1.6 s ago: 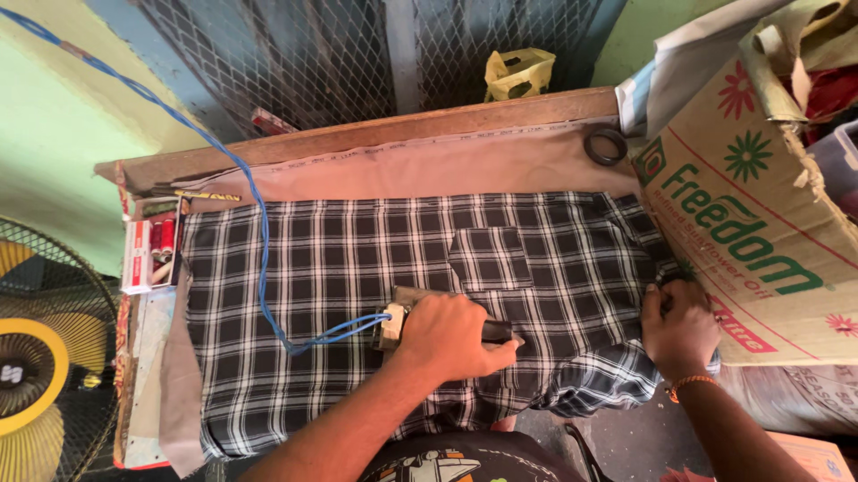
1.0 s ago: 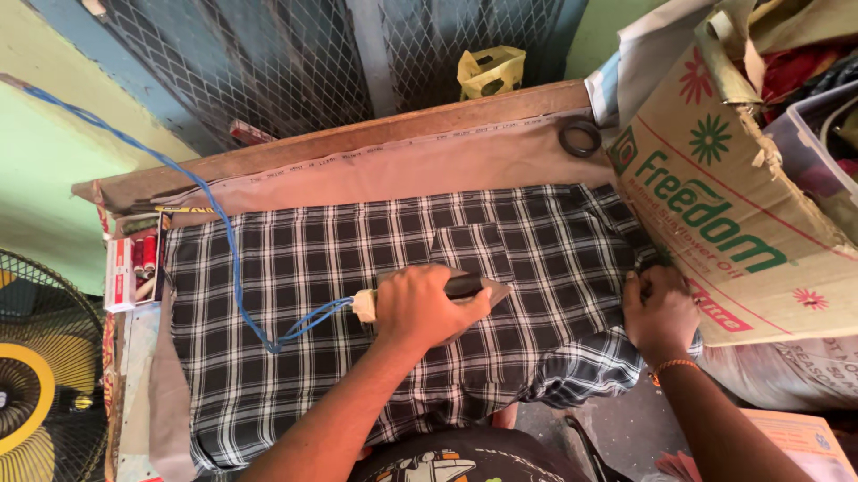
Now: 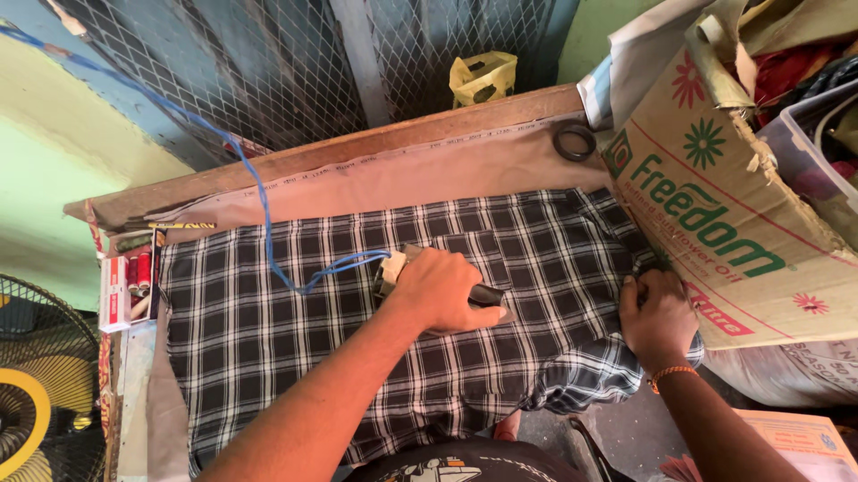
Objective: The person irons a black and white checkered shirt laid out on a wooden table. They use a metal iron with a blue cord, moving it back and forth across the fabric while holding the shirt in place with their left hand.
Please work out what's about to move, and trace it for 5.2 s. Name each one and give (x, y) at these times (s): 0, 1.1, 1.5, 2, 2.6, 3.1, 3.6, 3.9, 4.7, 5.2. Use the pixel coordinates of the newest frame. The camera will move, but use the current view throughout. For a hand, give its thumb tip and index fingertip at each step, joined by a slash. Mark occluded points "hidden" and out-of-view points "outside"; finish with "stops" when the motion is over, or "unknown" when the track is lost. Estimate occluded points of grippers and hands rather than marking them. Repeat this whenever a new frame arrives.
metal iron with blue cord: (440, 287) (465, 245) (379, 303) (255, 379) (288, 327) (350, 245) (379, 203) (379, 202) (336, 361) (215, 398)
left hand: (500, 317)/(457, 302) (529, 232)/(484, 225) (445, 285)/(404, 296) (307, 345)/(287, 349) (339, 296)/(315, 311) (398, 220)/(362, 238) (434, 176)/(397, 170) (433, 178)/(399, 169) (401, 362)/(369, 352) (267, 370)/(246, 364)

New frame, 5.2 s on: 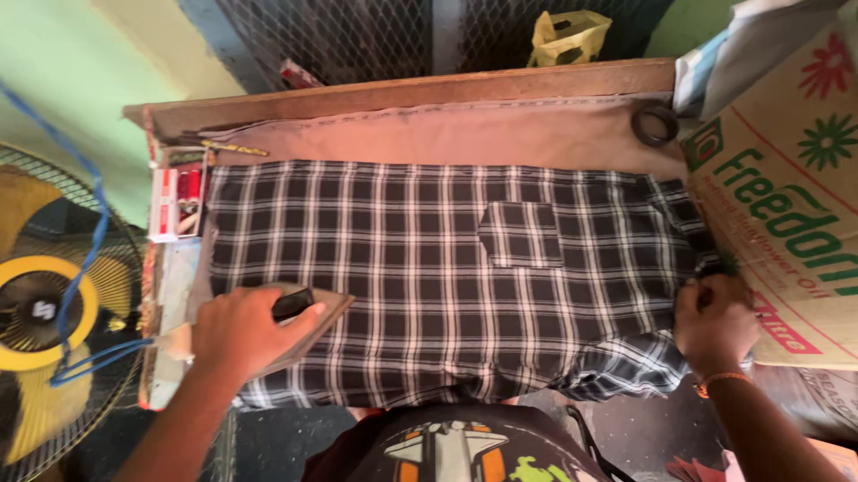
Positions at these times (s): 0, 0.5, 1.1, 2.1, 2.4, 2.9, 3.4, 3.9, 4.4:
metal iron with blue cord: (268, 329) (339, 317) (512, 320) (501, 272) (451, 259) (495, 209) (581, 201) (585, 204) (473, 249)
left hand: (321, 311)/(298, 302) (405, 325)/(389, 310) (590, 349)/(532, 340) (569, 258)/(525, 259) (509, 230)/(464, 250) (567, 216)/(511, 223) (656, 208)/(607, 198) (665, 214)/(604, 195) (546, 256)/(490, 249)
right hand: (692, 282)/(699, 296) (696, 284)/(701, 300) (736, 290)/(721, 292) (710, 284)/(710, 288) (707, 286)/(710, 291) (706, 284)/(711, 296) (701, 282)/(707, 291) (704, 291)/(711, 298) (704, 286)/(709, 298)

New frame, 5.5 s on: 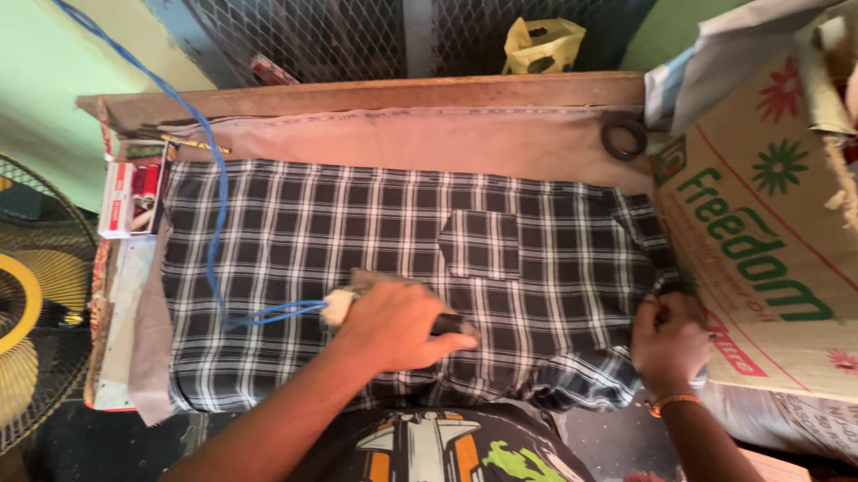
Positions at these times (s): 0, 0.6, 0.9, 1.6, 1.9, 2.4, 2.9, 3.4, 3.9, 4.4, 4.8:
metal iron with blue cord: (405, 317) (495, 325) (490, 325) (322, 312) (269, 308) (303, 308) (448, 305) (492, 307) (367, 308) (233, 303) (305, 307)
left hand: (475, 349)/(442, 334) (572, 375)/(509, 343) (531, 355)/(512, 335) (366, 341)/(373, 309) (306, 304)/(299, 298) (340, 310)/(331, 308) (509, 309)/(491, 321) (568, 321)/(522, 323) (440, 327)/(391, 320) (263, 270)/(244, 299) (347, 279)/(324, 300)

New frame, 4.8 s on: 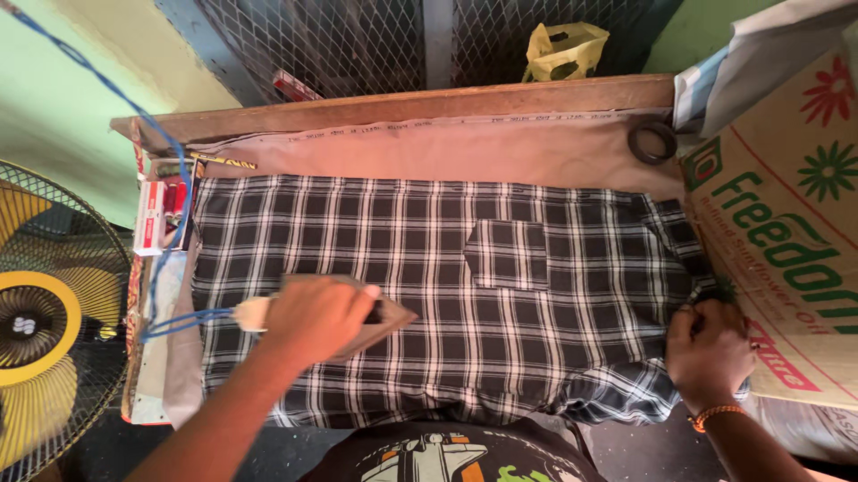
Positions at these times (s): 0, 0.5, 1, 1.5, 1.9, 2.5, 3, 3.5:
metal iron with blue cord: (335, 316) (518, 330) (593, 293) (506, 229) (414, 281) (376, 320) (464, 262) (587, 217)
left hand: (376, 289)/(352, 308) (595, 335)/(534, 351) (679, 274)/(627, 299) (553, 179)/(530, 211) (451, 241)/(425, 276) (407, 287)/(381, 329) (507, 223)/(486, 256) (656, 181)/(618, 207)
right hand: (689, 308)/(695, 325) (691, 313)/(698, 324) (709, 313)/(709, 322) (702, 315)/(708, 324) (699, 315)/(705, 325) (698, 312)/(705, 323) (702, 310)/(709, 325) (717, 315)/(716, 318)

